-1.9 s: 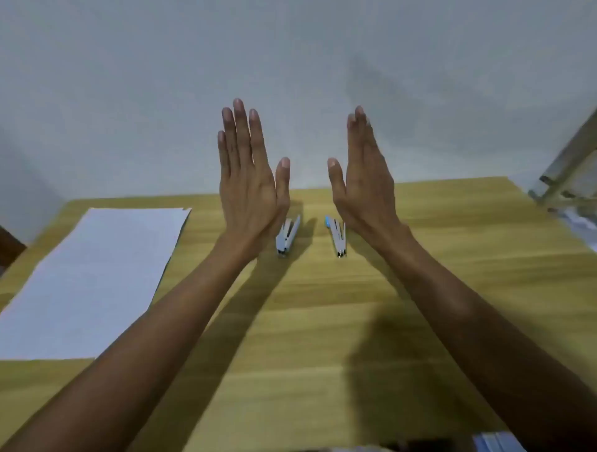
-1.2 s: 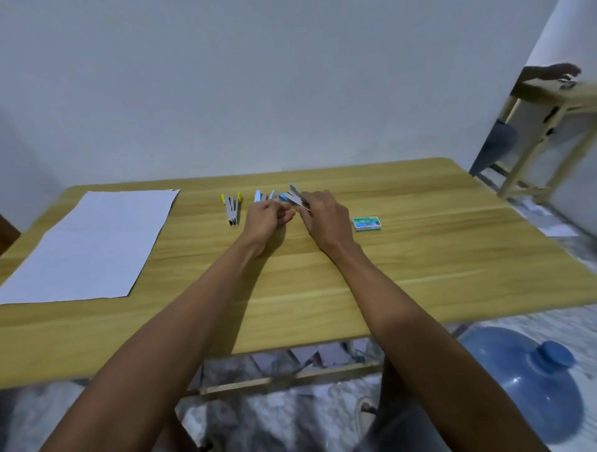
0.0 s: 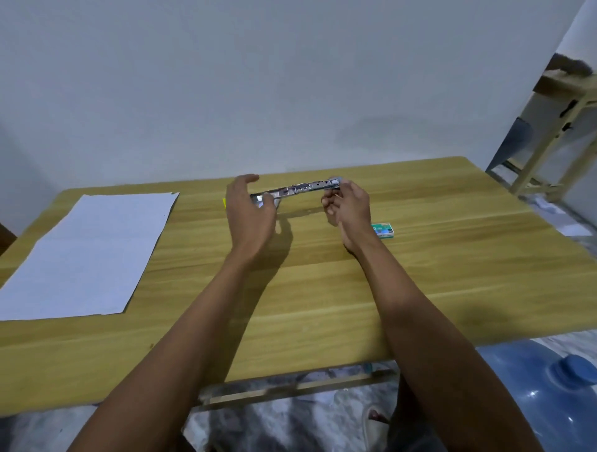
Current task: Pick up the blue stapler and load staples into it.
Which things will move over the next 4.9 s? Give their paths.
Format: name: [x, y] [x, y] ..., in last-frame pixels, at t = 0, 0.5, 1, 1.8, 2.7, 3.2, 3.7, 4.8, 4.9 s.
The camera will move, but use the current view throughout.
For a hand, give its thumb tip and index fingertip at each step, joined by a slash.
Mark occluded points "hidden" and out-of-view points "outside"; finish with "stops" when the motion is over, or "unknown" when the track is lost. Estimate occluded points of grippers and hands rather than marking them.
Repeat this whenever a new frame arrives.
blue-tipped metal stapler: [293, 190] [305, 195] [296, 201] [282, 208] [298, 187] [297, 241] [259, 248] stops
small green and blue staple box: [382, 230] [382, 230] [382, 230] [382, 230] [382, 230] [382, 230] [379, 231] [363, 233] [365, 233]
left hand: [263, 194]/[260, 180] [307, 189]/[292, 224] [289, 195]/[291, 225] [276, 220]/[274, 219] [277, 194]/[285, 191] [285, 246]/[285, 241] [353, 235]/[353, 215] [347, 237]/[347, 231] [346, 238]/[346, 230]
right hand: [340, 184]/[333, 190] [316, 188]/[302, 191] [312, 191]/[298, 196] [317, 204]/[302, 195] [320, 187]/[301, 187] [329, 227]/[316, 240] [400, 216]/[401, 212] [368, 223]/[365, 225] [370, 224]/[367, 226]

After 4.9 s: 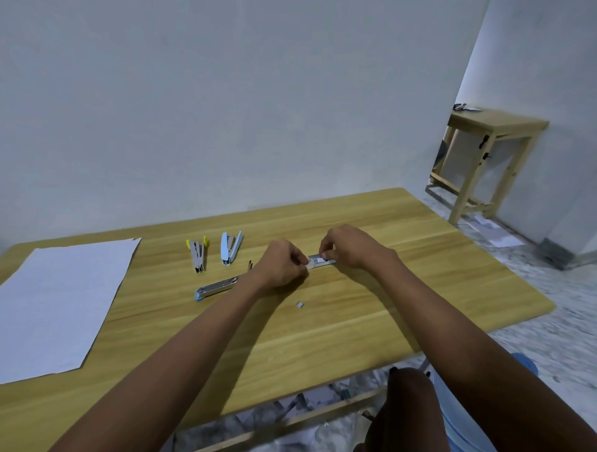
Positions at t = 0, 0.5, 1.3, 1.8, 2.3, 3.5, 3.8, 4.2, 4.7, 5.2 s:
blue-tipped metal stapler: [224, 285] [224, 285] [224, 285] [224, 285] [224, 285] [224, 285] [224, 285] [267, 271] [251, 275] [246, 278]
strip of staples: hidden hidden hidden hidden hidden hidden hidden hidden [277, 260] [265, 270]
left hand: [304, 267]/[305, 261] [304, 267]/[305, 261] [300, 266]/[302, 260] [302, 266]/[302, 259] [302, 267]/[303, 260] [302, 266]/[302, 259] [290, 249]/[293, 243] [269, 274]/[262, 258] [251, 280]/[246, 270] [251, 280]/[248, 271]
right hand: [324, 253]/[323, 254] [323, 255]/[323, 259] [328, 254]/[321, 255] [345, 252]/[337, 254] [338, 256]/[339, 253] [347, 252]/[339, 251] [339, 253]/[337, 254] [321, 251]/[320, 255] [278, 268]/[281, 263] [268, 274]/[265, 268]

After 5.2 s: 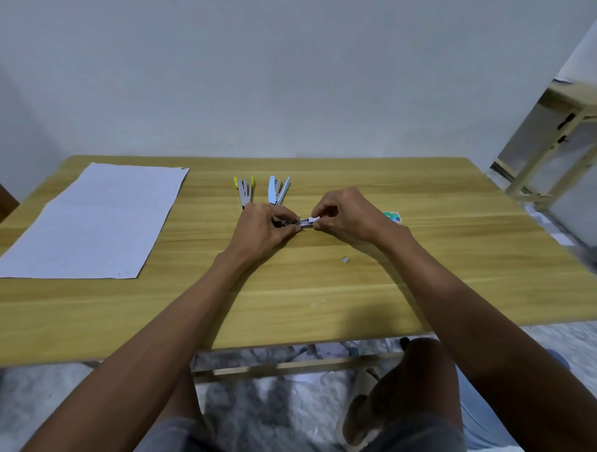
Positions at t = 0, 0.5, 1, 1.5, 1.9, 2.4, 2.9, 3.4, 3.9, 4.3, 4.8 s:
blue-tipped metal stapler: [297, 224] [295, 223] [294, 222] [305, 220] [306, 221] [308, 222] [298, 216] [331, 210] [305, 215] stops
small green and blue staple box: [392, 217] [392, 217] [392, 217] [392, 217] [392, 217] [392, 217] [392, 217] [392, 217] [390, 220] [377, 220] [374, 219]
left hand: [299, 227]/[297, 218] [298, 226]/[297, 217] [297, 226]/[295, 219] [297, 225]/[294, 215] [302, 216]/[303, 204] [307, 221]/[314, 209] [291, 212]/[285, 187] [335, 201]/[329, 200] [356, 211]/[353, 205] [350, 204]/[360, 203] [285, 222]/[288, 224]
right hand: [316, 224]/[314, 218] [315, 225]/[313, 219] [306, 228]/[301, 220] [327, 222]/[324, 208] [322, 224]/[320, 219] [323, 224]/[321, 219] [324, 225]/[321, 220] [403, 194]/[389, 191] [403, 216]/[396, 216] [392, 208]/[384, 204] [311, 201]/[319, 214]

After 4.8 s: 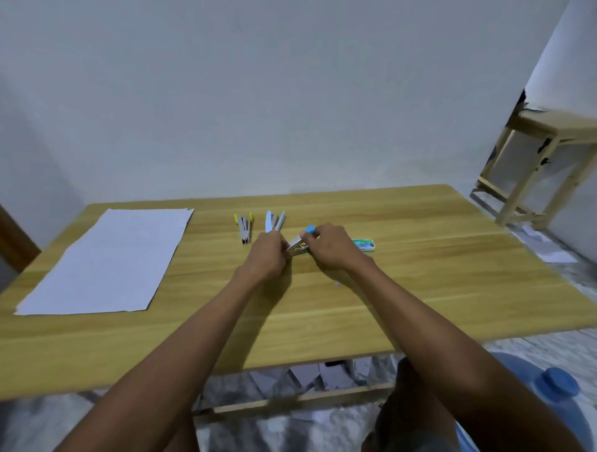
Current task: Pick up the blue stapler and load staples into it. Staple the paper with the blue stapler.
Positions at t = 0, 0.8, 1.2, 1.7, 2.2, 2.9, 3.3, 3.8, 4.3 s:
blue-tipped metal stapler: [299, 243] [209, 230] [185, 236] [184, 240] [188, 203] [189, 206] [189, 207] [181, 238] [172, 236]
white paper sheets: [114, 259] [117, 261] [131, 268] [129, 270] [129, 258] [125, 243] [124, 226] [114, 207] [94, 193]
left hand: [280, 252]/[284, 254] [110, 264]/[98, 265] [119, 266]/[100, 259] [100, 272]/[87, 252] [79, 233]/[67, 237] [66, 225]/[70, 230] [143, 247]/[144, 240] [131, 224]/[116, 209] [142, 222]/[111, 202]
right hand: [303, 232]/[312, 243] [199, 194]/[191, 224] [164, 209]/[172, 230] [175, 256]/[192, 244] [170, 217]/[178, 204] [167, 219]/[188, 220] [170, 211]/[190, 218] [168, 217]/[174, 241] [155, 215]/[164, 241]

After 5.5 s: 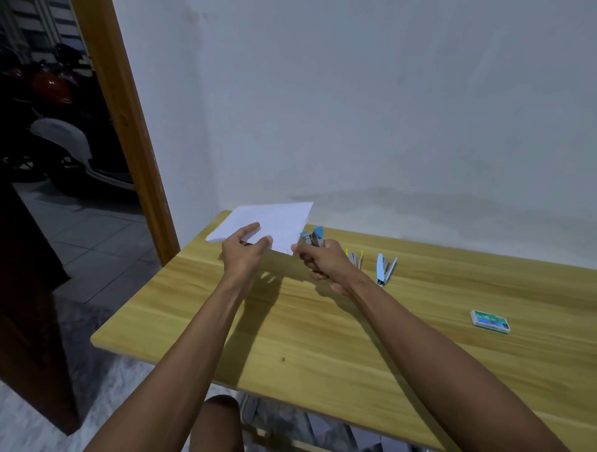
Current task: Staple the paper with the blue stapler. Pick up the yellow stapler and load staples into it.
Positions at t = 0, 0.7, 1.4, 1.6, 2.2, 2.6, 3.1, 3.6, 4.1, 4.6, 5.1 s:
blue-tipped metal stapler: [312, 240] [300, 253] [345, 259] stops
yellow-tipped metal stapler: [354, 259] [354, 259] [349, 252] [353, 246] [375, 243] [376, 248] [388, 239] [393, 241] [383, 256] [382, 259] [378, 252]
white paper sheets: [266, 225] [250, 248] stops
left hand: [270, 237]/[258, 224] [257, 260]/[238, 260] [295, 243]/[296, 248] [335, 232]/[334, 238] [364, 237]/[360, 230] [371, 233]/[369, 222] [371, 236]/[355, 251] [383, 232]/[359, 264] [368, 246]/[367, 259] [363, 270]/[362, 264] [361, 259]/[364, 256]
right hand: [292, 249]/[307, 254] [309, 259]/[312, 263] [353, 259]/[355, 252] [347, 253]/[353, 249] [373, 230]/[368, 246] [386, 229]/[373, 244] [397, 235]/[381, 235] [382, 236]/[374, 247] [386, 246]/[375, 255] [388, 255]/[377, 259] [394, 266]/[382, 248]

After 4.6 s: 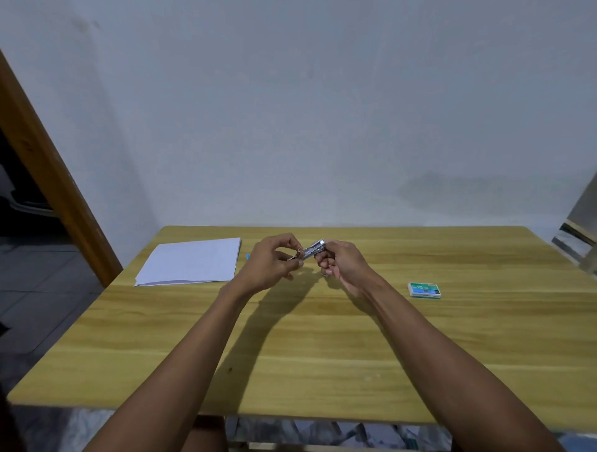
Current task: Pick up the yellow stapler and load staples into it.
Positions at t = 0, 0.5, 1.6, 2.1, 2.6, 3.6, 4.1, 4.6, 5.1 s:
yellow-tipped metal stapler: [307, 253] [302, 247] [301, 246] [302, 242] [300, 240] [305, 239] [303, 237] [307, 230] [310, 229]
left hand: [301, 265]/[298, 259] [299, 254]/[301, 251] [296, 254]/[298, 251] [296, 250]/[299, 246] [296, 248]/[299, 245] [300, 250]/[298, 246] [300, 246]/[297, 243] [305, 241]/[305, 237] [310, 239]/[307, 237]
right hand: [326, 245]/[315, 251] [332, 255]/[318, 240] [333, 261]/[316, 246] [330, 257]/[314, 238] [330, 251]/[310, 234] [326, 232]/[320, 214] [333, 237]/[325, 218] [319, 220]/[311, 221] [324, 216]/[311, 224]

